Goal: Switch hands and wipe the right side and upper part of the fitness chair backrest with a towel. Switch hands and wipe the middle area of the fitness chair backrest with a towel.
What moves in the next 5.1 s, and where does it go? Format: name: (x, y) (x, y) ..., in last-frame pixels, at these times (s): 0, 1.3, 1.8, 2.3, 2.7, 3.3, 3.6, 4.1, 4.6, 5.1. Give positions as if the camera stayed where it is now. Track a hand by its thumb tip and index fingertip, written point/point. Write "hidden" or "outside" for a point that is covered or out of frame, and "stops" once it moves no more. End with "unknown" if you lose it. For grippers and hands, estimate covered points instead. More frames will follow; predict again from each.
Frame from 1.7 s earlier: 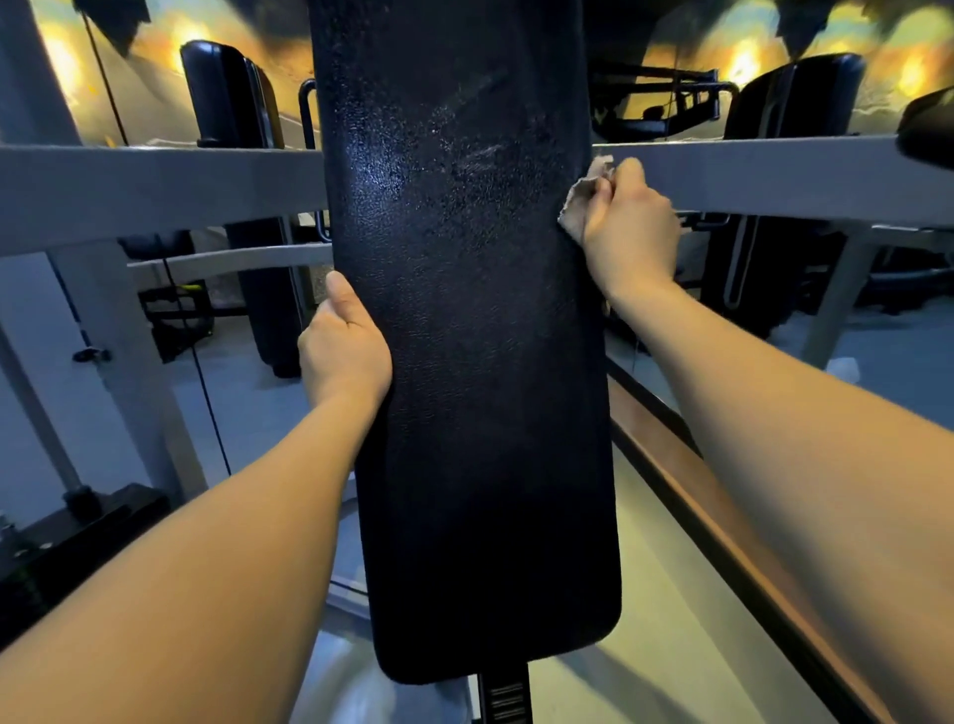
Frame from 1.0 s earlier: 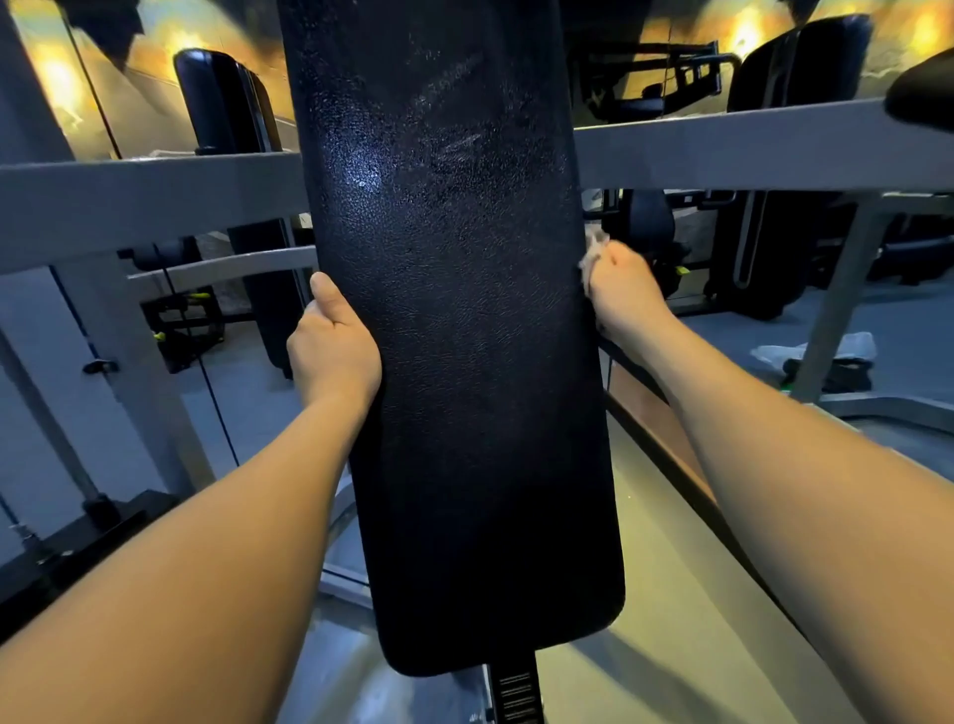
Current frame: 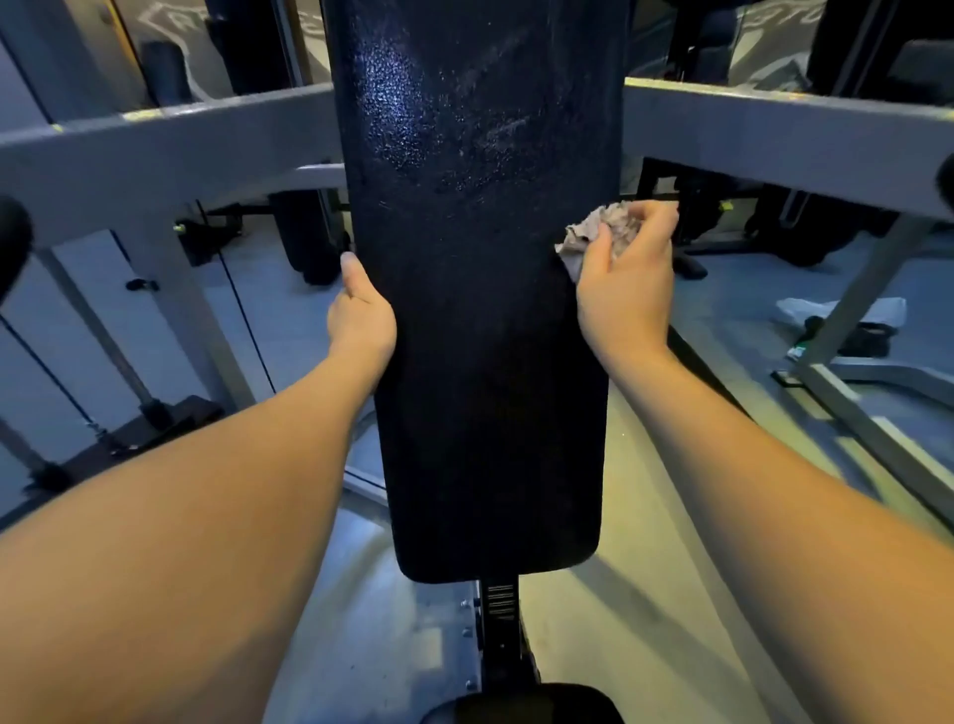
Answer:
small crumpled beige towel: (596, 236) (420, 106) (512, 65) (679, 74) (649, 63) (629, 88) (623, 147) (634, 21) (613, 12) outside
left hand: (347, 256)/(355, 283) (401, 77)/(403, 128) outside/(450, 84) (625, 36)/(660, 63) (543, 40)/(473, 23) (480, 124)/(387, 34) (488, 143)/(381, 59) (502, 139)/(379, 71) (502, 124)/(383, 64) (496, 133)/(385, 58)
right hand: (613, 230)/(630, 218) (443, 50)/(444, 8) outside (669, 51)/(646, 25) (670, 47)/(641, 40) (639, 86)/(628, 79) (635, 122)/(616, 122) (660, 1)/outside outside/(620, 16) outside

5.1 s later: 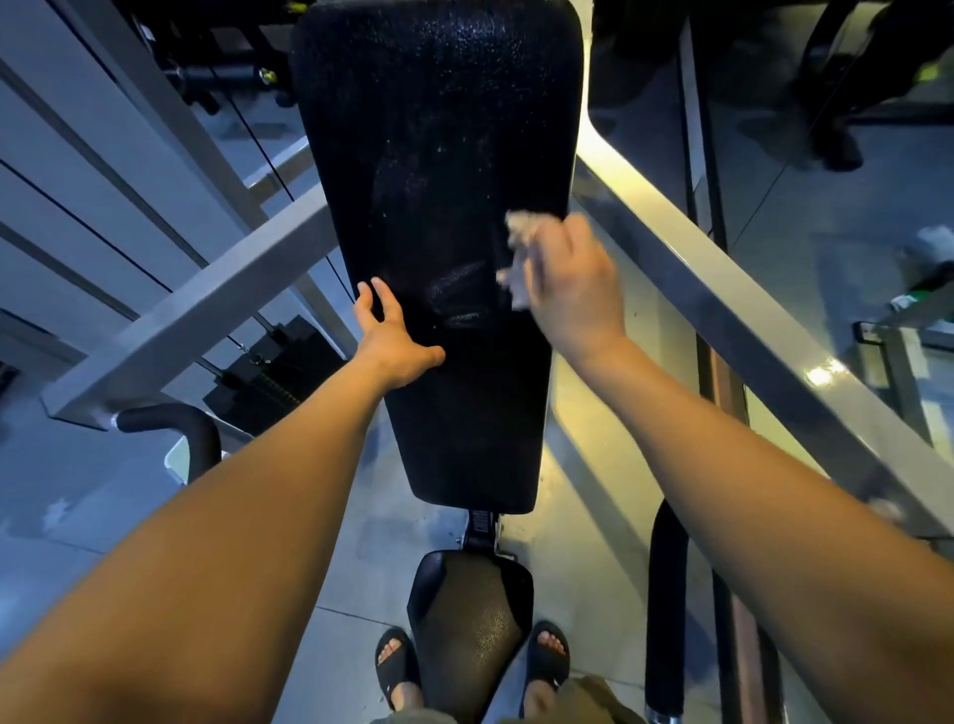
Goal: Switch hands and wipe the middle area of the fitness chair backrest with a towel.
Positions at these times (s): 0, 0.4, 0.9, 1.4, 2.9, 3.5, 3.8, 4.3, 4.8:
small crumpled beige towel: (519, 261) (492, 284) (490, 266) (482, 260) (447, 285) (439, 298) (424, 270) (414, 285) (438, 327)
left hand: (440, 351)/(374, 278) (438, 352)/(374, 277) (437, 354)/(373, 277) (423, 365)/(372, 278) (411, 364)/(372, 277) (385, 373)/(372, 281) (385, 373)/(371, 282) (380, 378)/(371, 284) (377, 375)/(369, 283)
right hand: (531, 261)/(541, 249) (508, 292)/(507, 279) (506, 261)/(510, 255) (507, 269)/(508, 255) (469, 290)/(469, 285) (450, 299)/(458, 301) (436, 274)/(441, 269) (434, 301)/(431, 284) (457, 341)/(452, 321)

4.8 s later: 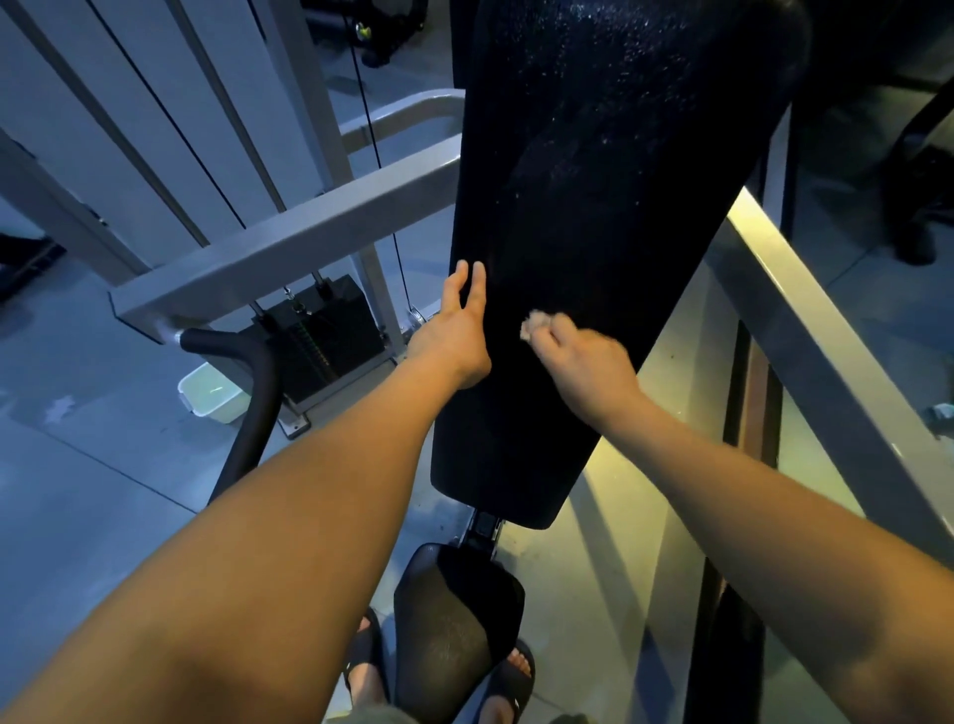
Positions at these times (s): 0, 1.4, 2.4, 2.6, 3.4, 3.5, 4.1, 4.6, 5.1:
small crumpled beige towel: (532, 325) (520, 403) (533, 395) (512, 360) (498, 334) (497, 345) (491, 247) (491, 219) (530, 279)
left hand: (459, 359)/(475, 263) (490, 395)/(495, 389) (541, 404)/(536, 379) (509, 365)/(498, 350) (496, 349)/(495, 346) (491, 352)/(493, 349) (479, 267)/(487, 258) (479, 238)/(486, 229) (512, 297)/(525, 282)
right hand: (549, 345)/(547, 323) (553, 369)/(540, 384) (549, 382)/(532, 390) (621, 337)/(616, 344) (566, 335)/(573, 323) (566, 334)/(574, 322) (565, 334)/(573, 319) (566, 334)/(574, 318) (570, 343)/(577, 322)

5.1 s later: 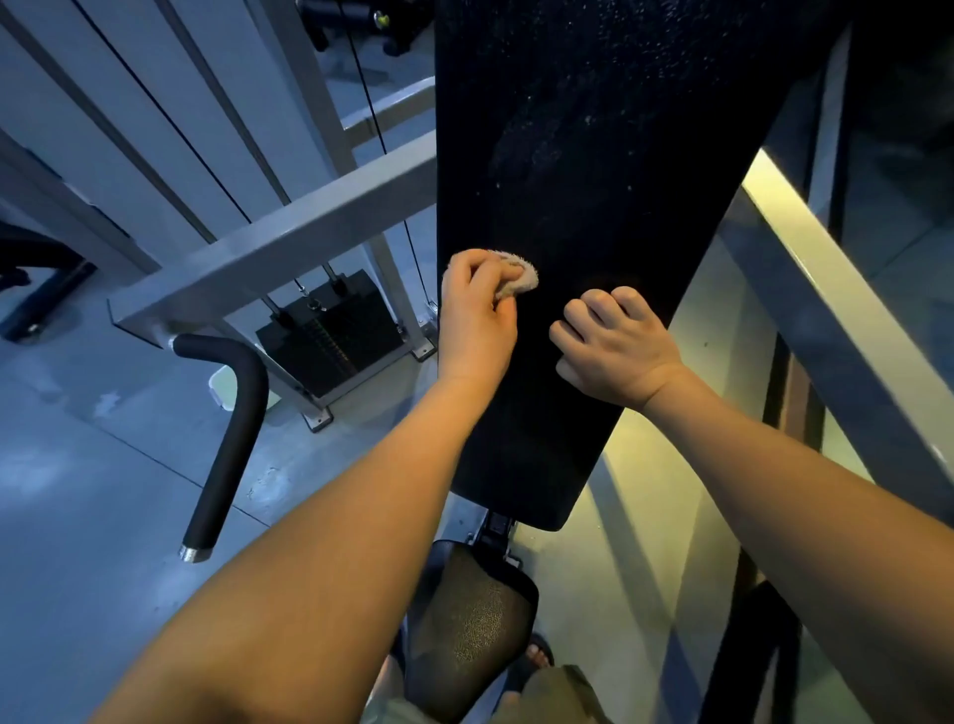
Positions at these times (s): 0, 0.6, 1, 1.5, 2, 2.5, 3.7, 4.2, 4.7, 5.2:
small crumpled beige towel: (516, 275) (554, 297) (560, 245) (553, 378) (525, 387) (541, 280) (530, 344) (563, 319) (536, 321) (493, 355)
left hand: (497, 295)/(511, 279) (552, 325)/(559, 311) (534, 279)/(557, 252) (549, 383)/(556, 368) (519, 391)/(524, 381) (540, 292)/(543, 277) (553, 354)/(553, 333) (538, 340)/(556, 336) (526, 338)/(537, 319) (496, 358)/(490, 359)
right hand: (565, 343)/(572, 320) (633, 332)/(655, 329) (628, 340)/(646, 329) (630, 341)/(640, 331) (630, 354)/(630, 332) (633, 362)/(631, 338) (544, 369)/(532, 347) (621, 362)/(631, 363) (609, 381)/(625, 376) (586, 359)/(594, 344)

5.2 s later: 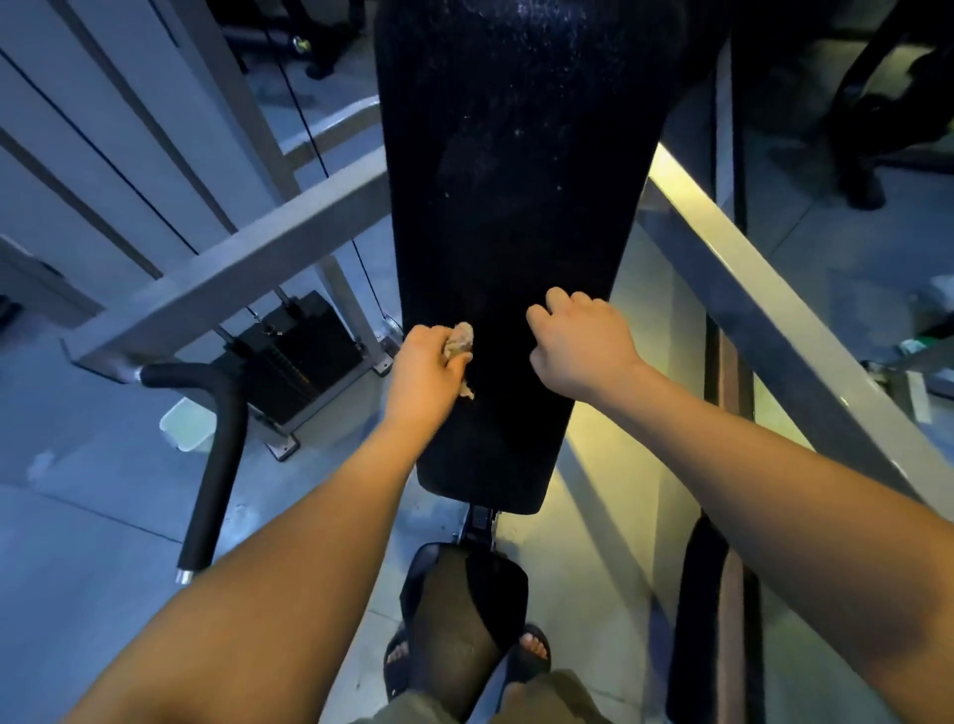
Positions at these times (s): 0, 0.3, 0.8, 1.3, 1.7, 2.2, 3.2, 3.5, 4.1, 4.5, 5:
small crumpled beige towel: (459, 346) (376, 282) (420, 322) (430, 335) (432, 334) (398, 328) (391, 287) (389, 266) (374, 162) (383, 186) (381, 165)
left hand: (463, 349)/(457, 351) (377, 270)/(373, 279) (409, 346)/(423, 328) (416, 352)/(428, 333) (418, 354)/(426, 336) (388, 322)/(399, 329) (385, 296)/(401, 282) (382, 296)/(406, 271) (370, 176)/(390, 162) (369, 199)/(384, 167) (380, 211)/(402, 177)
right hand: (541, 339)/(547, 326) (496, 297)/(488, 286) (480, 296)/(484, 276) (480, 300)/(483, 274) (480, 298)/(484, 272) (481, 296)/(484, 271) (481, 296)/(486, 274) (482, 298)/(486, 274) (481, 299)/(483, 271) (478, 303)/(479, 271) (479, 307)/(481, 273)

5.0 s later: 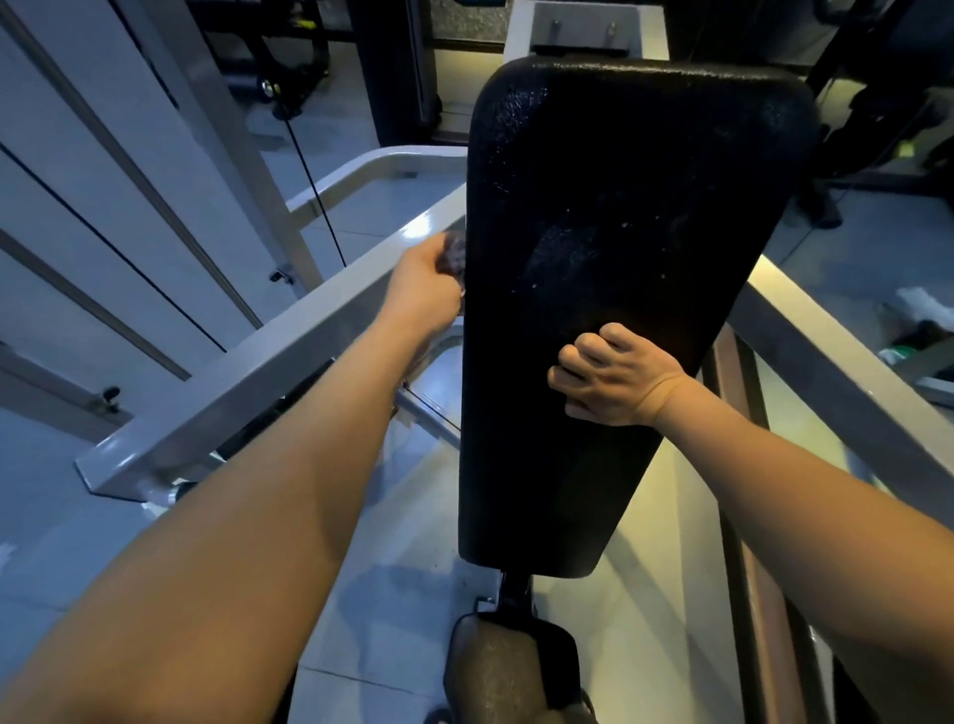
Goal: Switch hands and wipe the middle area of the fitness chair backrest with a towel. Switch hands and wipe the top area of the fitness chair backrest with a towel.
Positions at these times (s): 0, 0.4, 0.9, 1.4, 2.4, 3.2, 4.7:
small crumpled beige towel: (455, 252) (453, 372) (455, 367) (489, 272) (570, 249) (600, 369) (662, 426)
left hand: (454, 300)/(477, 263) (447, 385)/(467, 370) (449, 385)/(467, 366) (479, 317)/(472, 261) (558, 284)/(556, 226) (596, 394)/(592, 368) (656, 390)/(688, 397)
right hand: (558, 390)/(558, 355) (559, 385)/(559, 357) (560, 385)/(558, 354) (566, 390)/(568, 362) (644, 405)/(656, 367) (642, 407)/(644, 364) (652, 404)/(664, 381)

